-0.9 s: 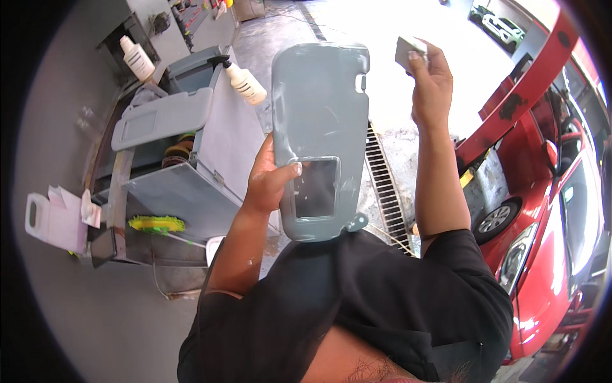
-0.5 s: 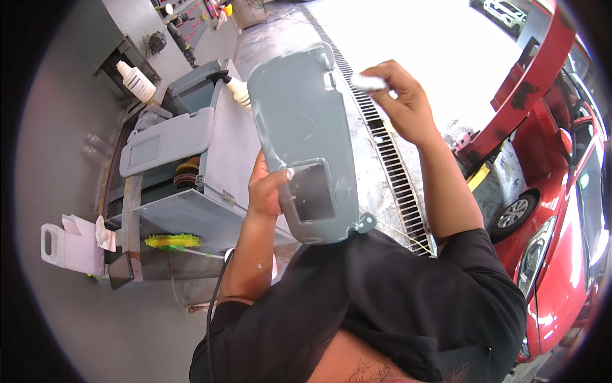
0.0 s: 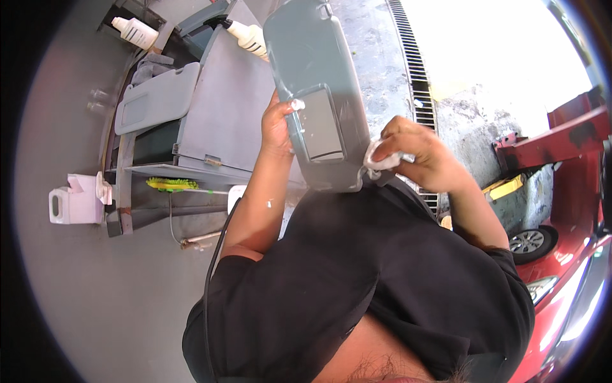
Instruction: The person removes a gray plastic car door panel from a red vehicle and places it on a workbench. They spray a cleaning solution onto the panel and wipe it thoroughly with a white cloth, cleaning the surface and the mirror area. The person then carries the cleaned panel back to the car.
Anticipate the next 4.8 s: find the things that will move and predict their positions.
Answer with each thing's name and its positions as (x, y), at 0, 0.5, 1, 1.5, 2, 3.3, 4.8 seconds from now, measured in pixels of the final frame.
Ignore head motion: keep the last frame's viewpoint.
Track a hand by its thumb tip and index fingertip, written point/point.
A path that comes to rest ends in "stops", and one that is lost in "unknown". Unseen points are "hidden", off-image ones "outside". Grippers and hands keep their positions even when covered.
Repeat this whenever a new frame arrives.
gray car sun visor with mirror: (318, 96) (180, 154) (154, 243) (142, 220) (144, 251) (572, 175) (592, 125)
small white sponge: (380, 157) (374, 47) (155, 100) (162, 123) hidden hidden hidden
left hand: (291, 107)/(297, 77) (184, 200)/(163, 185) (158, 282)/(146, 279) (143, 269)/(121, 261) (143, 253)/(133, 240) unknown
right hand: (400, 165)/(380, 159) (380, 54)/(374, 38) (164, 90)/(157, 84) (290, 81)/(265, 52) (246, 297)/(224, 268) (574, 181)/(572, 193) (595, 128)/(593, 132)

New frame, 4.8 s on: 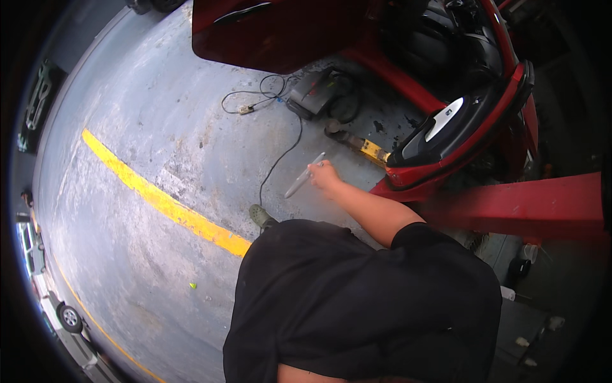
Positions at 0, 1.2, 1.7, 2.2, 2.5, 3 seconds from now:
gray car sun visor with mirror: (305, 175) (231, 132) (203, 89) (199, 41) (184, 17) (188, 23)
left hand: (238, 326)/(232, 326) (120, 192)/(119, 196) (112, 75)/(112, 75) (171, 37)/(173, 45) (184, 14)/(188, 23) (179, 21)/(180, 25)
right hand: (308, 167)/(314, 168) (228, 132)/(239, 133) (199, 92)/(208, 95) (202, 37)/(201, 41) (185, 11)/(184, 18) (208, 19)/(210, 26)

